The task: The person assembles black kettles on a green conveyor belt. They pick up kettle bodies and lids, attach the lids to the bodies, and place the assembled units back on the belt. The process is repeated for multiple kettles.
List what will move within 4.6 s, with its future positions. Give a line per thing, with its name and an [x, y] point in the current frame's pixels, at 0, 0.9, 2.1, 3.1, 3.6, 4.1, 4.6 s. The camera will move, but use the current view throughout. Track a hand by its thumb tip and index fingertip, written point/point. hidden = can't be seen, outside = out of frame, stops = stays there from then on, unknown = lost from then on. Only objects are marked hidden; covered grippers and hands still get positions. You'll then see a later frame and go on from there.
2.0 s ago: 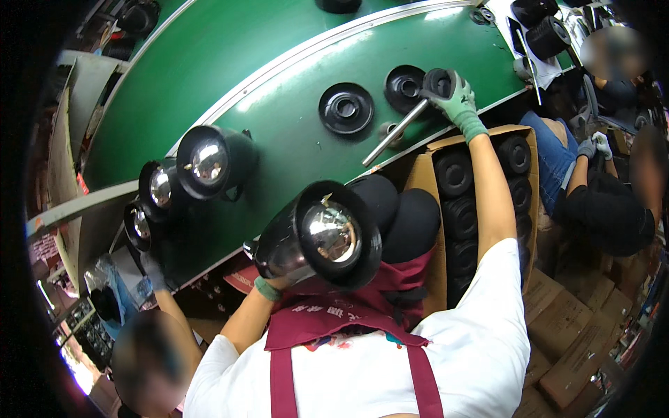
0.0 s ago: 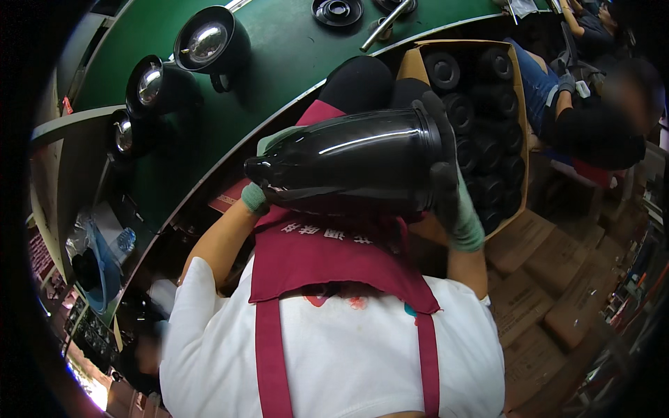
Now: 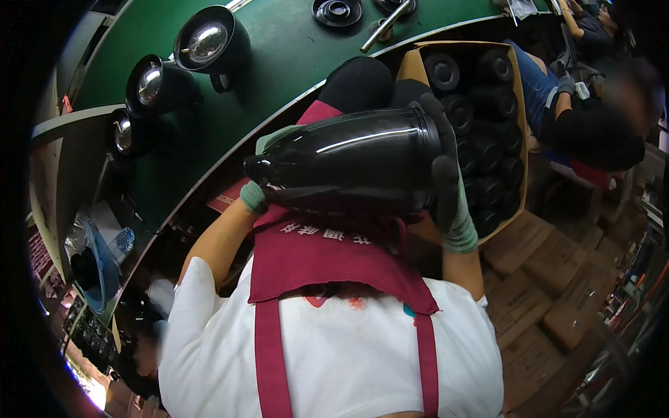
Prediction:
glossy black kettle body: [343, 162] [343, 151] [345, 154] [339, 158] [374, 165] [342, 151] [339, 155]
round black threaded lid: [431, 155] [432, 142] [452, 141] [439, 147] [459, 184] [429, 121] [401, 133]
left hand: [299, 161]/[313, 137] [299, 160]/[314, 140] [289, 147]/[299, 128] [287, 150]/[295, 126] [314, 152]/[324, 128] [316, 154]/[329, 138] [315, 156]/[335, 142]
right hand: [431, 167]/[431, 109] [416, 191]/[415, 132] [414, 189]/[448, 153] [411, 174]/[446, 119] [438, 156]/[463, 102] [431, 180]/[454, 78] [392, 193]/[405, 85]

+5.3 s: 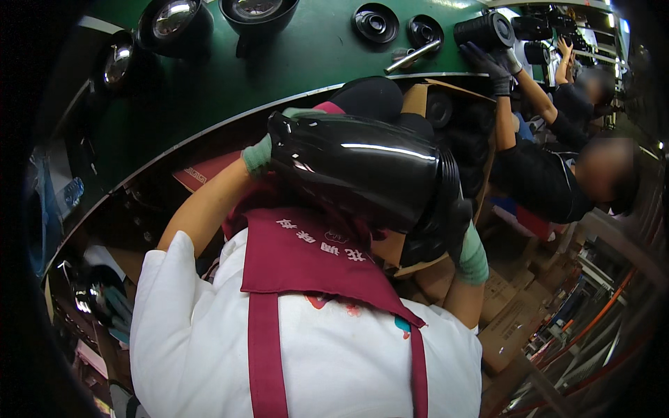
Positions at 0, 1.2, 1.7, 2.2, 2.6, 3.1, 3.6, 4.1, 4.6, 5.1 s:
glossy black kettle body: [355, 170] [375, 162] [370, 159] [367, 160] [373, 155] [365, 152] [372, 154] [379, 161] [388, 161] [386, 160]
round black threaded lid: [445, 193] [463, 166] [445, 160] [440, 161] [448, 151] [446, 145] [452, 147] [459, 172] [468, 162] [461, 163]
left hand: [318, 134]/[340, 127] [341, 146]/[366, 137] [341, 145]/[364, 134] [338, 142]/[362, 132] [340, 143]/[364, 132] [339, 142]/[363, 130] [331, 137]/[356, 125] [341, 149]/[366, 129] [356, 163]/[379, 139] [350, 163]/[374, 139]
right hand: [450, 201]/[445, 156] [440, 212]/[492, 131] [411, 211]/[464, 116] [409, 216]/[455, 121] [421, 209]/[465, 122] [430, 199]/[468, 118] [432, 199]/[471, 119] [427, 213]/[469, 132] [441, 213]/[490, 129] [429, 221]/[477, 128]

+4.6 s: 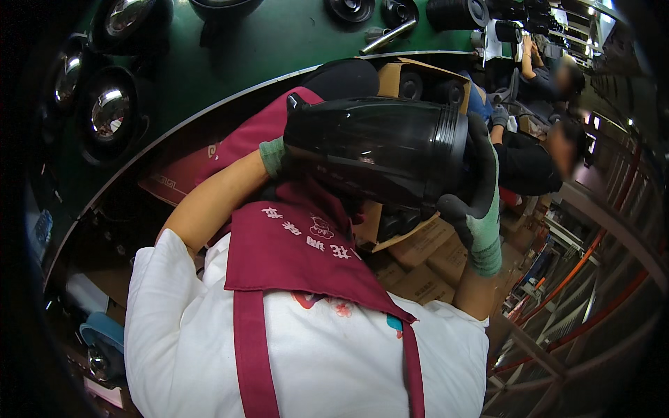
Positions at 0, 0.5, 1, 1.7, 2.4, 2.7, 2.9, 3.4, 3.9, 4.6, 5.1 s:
glossy black kettle body: [368, 149] [365, 149] [371, 151] [361, 160] [367, 151] [366, 149] [361, 158] [363, 167] [364, 167] [384, 165] [407, 165]
round black threaded lid: [453, 155] [446, 155] [458, 152] [443, 177] [459, 161] [457, 156] [450, 168] [449, 182] [450, 180] [454, 188] hidden
left hand: [331, 150]/[353, 123] [326, 152]/[348, 124] [332, 161]/[353, 131] [322, 163]/[343, 130] [304, 137]/[320, 115] [309, 155]/[314, 115] [309, 156]/[324, 125] [315, 158]/[334, 148] [316, 156]/[331, 144] [332, 129]/[341, 117] [399, 212]/[420, 148]
right hand: [430, 206]/[473, 120] [417, 213]/[461, 119] [420, 206]/[467, 111] [432, 215]/[458, 118] [472, 156]/[452, 111] [470, 150]/[445, 112] [467, 176]/[457, 124] [471, 189]/[465, 134] [448, 182]/[453, 135] [455, 180]/[448, 147] [396, 185]/[432, 163]

